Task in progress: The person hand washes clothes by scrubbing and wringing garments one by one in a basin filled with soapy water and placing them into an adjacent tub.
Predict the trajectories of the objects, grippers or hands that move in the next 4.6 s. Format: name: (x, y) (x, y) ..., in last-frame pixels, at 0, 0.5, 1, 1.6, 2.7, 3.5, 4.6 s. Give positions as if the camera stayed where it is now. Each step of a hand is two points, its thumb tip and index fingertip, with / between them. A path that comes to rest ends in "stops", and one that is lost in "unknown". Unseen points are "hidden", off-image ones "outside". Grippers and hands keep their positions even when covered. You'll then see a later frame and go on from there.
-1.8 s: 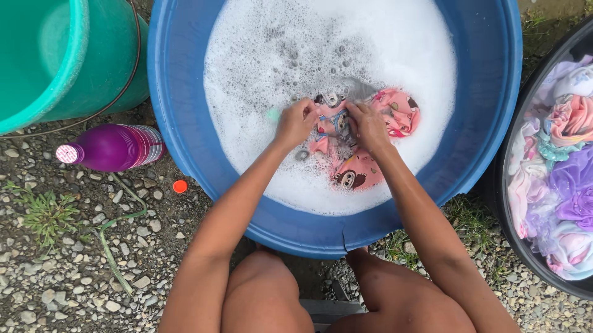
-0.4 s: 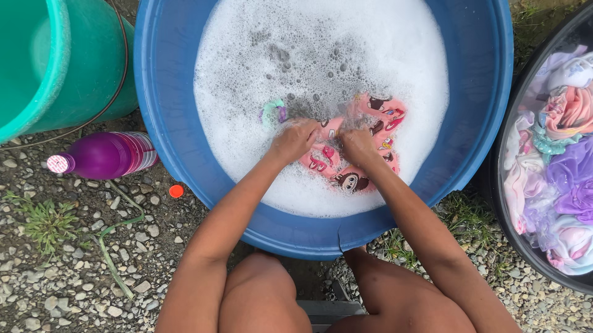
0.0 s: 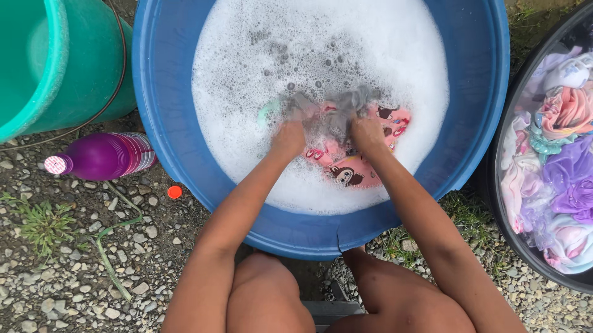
pink cartoon-print garment: (354, 151) (346, 166) (336, 154) (320, 153) (322, 151) (307, 141) (308, 138)
left hand: (298, 135)/(297, 120) (303, 137)/(302, 133) (333, 125)/(323, 121) (381, 93)/(350, 114) (321, 128)/(316, 127) (389, 121)/(351, 133) (401, 130)/(360, 141)
right hand: (354, 127)/(354, 119) (356, 146)/(368, 144) (365, 113)/(357, 115) (344, 95)/(328, 97) (350, 99)/(339, 107) (350, 100)/(339, 103) (341, 98)/(334, 99)

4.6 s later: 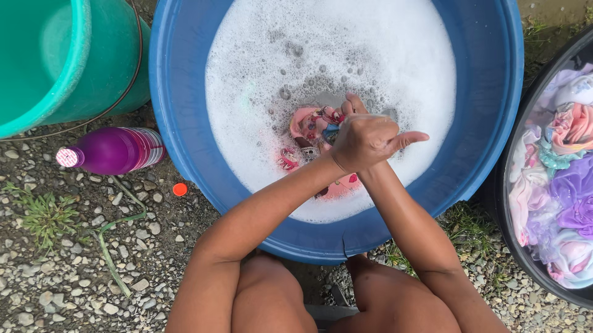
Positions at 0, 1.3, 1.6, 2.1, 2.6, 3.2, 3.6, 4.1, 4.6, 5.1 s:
pink cartoon-print garment: (317, 139) (319, 160) (320, 145) (322, 158) (315, 159) (323, 162) (319, 157) (316, 140) (313, 138) (311, 135)
left hand: (411, 135)/(369, 144) (307, 116)/(305, 114) (311, 88)/(316, 88) (373, 86)/(339, 108) (383, 94)/(349, 113) (382, 85)/(351, 107) (331, 99)/(323, 85) (296, 87)/(295, 87) (387, 100)/(363, 115) (362, 78)/(344, 99)
right hand: (351, 102)/(344, 103) (342, 139)/(348, 124) (367, 101)/(356, 102) (351, 112)/(339, 114) (345, 110)/(340, 111) (353, 112)/(343, 110) (355, 114)/(352, 108) (359, 117)/(351, 116) (369, 102)/(356, 109) (373, 106)/(355, 115)

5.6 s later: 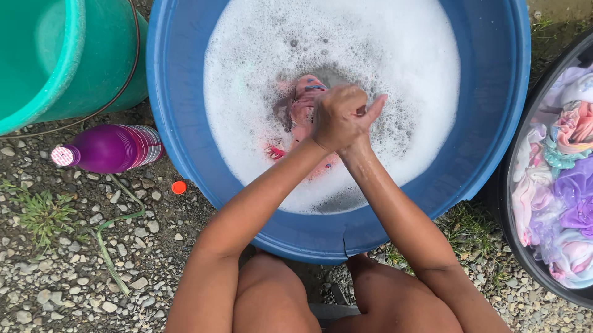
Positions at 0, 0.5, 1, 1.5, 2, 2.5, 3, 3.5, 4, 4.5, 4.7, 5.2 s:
pink cartoon-print garment: (304, 116) (321, 137) (318, 133) (315, 134) (321, 136) (320, 138) (302, 124) (325, 141) (307, 150) (310, 153) (311, 152) (314, 141)
left hand: (382, 100)/(355, 115) (323, 69)/(311, 91) (321, 112)/(318, 106) (302, 90)/(298, 93) (361, 87)/(336, 103) (409, 107)/(368, 121) (384, 108)/(361, 127) (327, 127)/(326, 110) (296, 113)/(300, 118) (308, 130)/(301, 133) (306, 130)/(307, 127) (322, 126)/(319, 113)
right hand: (343, 99)/(332, 101) (343, 115)/(330, 114) (342, 111)/(349, 111) (335, 118)/(334, 121) (376, 75)/(357, 82) (359, 95)/(349, 99) (357, 104)/(345, 103) (358, 110)/(350, 105) (341, 124)/(345, 127) (325, 140)/(326, 148) (328, 130)/(327, 130) (377, 90)/(359, 98)

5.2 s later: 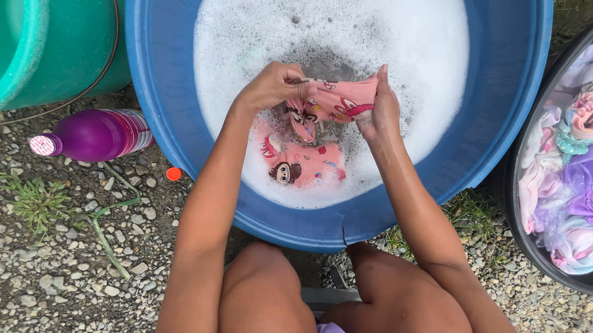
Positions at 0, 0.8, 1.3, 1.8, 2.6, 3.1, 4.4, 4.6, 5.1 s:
pink cartoon-print garment: (313, 125) (300, 108) (318, 124) (310, 125) (299, 143) (337, 137) (345, 93) (337, 59) (382, 97)
left hand: (321, 109)/(319, 95) (401, 86)/(365, 106) (315, 51)/(298, 78) (305, 117)/(307, 82) (284, 110)/(289, 89) (347, 101)/(346, 84) outside outside (348, 38)/(353, 36)
right hand: (382, 70)/(363, 79) (348, 82)/(345, 68) (401, 58)/(374, 90) (329, 111)/(342, 73) (328, 150)/(338, 149) (358, 78)/(361, 86) (320, 68)/(313, 52) (352, 88)/(355, 78) (420, 54)/(403, 34)

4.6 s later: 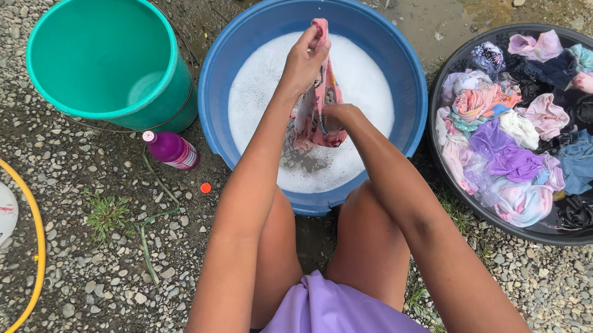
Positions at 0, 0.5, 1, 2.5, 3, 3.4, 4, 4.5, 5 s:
pink cartoon-print garment: (318, 100) (341, 103) (364, 84) (337, 132) (343, 134) (339, 114) (342, 126) (330, 125) (317, 123)
left hand: (331, 40)/(328, 30) (321, 84)/(324, 86) (329, 92)/(324, 90) (303, 147)/(306, 145) (325, 141)/(323, 136) (329, 104)/(325, 107) (339, 81)/(332, 98) (347, 95)/(331, 112) (309, 92)/(313, 88)
right hand: (333, 128)/(335, 125) (351, 75)/(344, 74) (454, 40)/(422, 20) (346, 112)/(343, 111) (335, 122)/(330, 129) (351, 89)/(340, 94) (329, 111)/(324, 116) (331, 108)/(322, 113) (312, 117)/(316, 107)

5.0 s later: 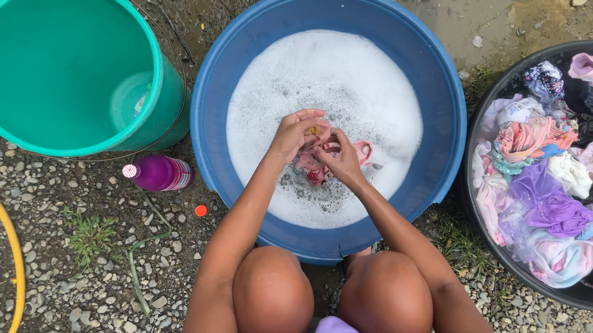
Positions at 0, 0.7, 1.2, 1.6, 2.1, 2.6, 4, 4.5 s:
pink cartoon-print garment: (322, 155) (325, 153) (320, 155) (326, 155) (317, 153) (322, 152) (322, 162) (301, 156)
left hand: (315, 119)/(321, 111) (305, 159)/(308, 150) (302, 115)/(310, 116) (318, 130)/(302, 137) (386, 143)/(355, 156) (360, 115)/(341, 133) (307, 190)/(299, 189) (367, 120)/(340, 136)
right hand: (317, 147)/(324, 133) (335, 168)/(337, 163) (345, 151)/(346, 136) (349, 137)/(342, 141) (342, 127)/(329, 134) (341, 137)/(333, 138) (317, 196)/(317, 201) (346, 130)/(336, 134)

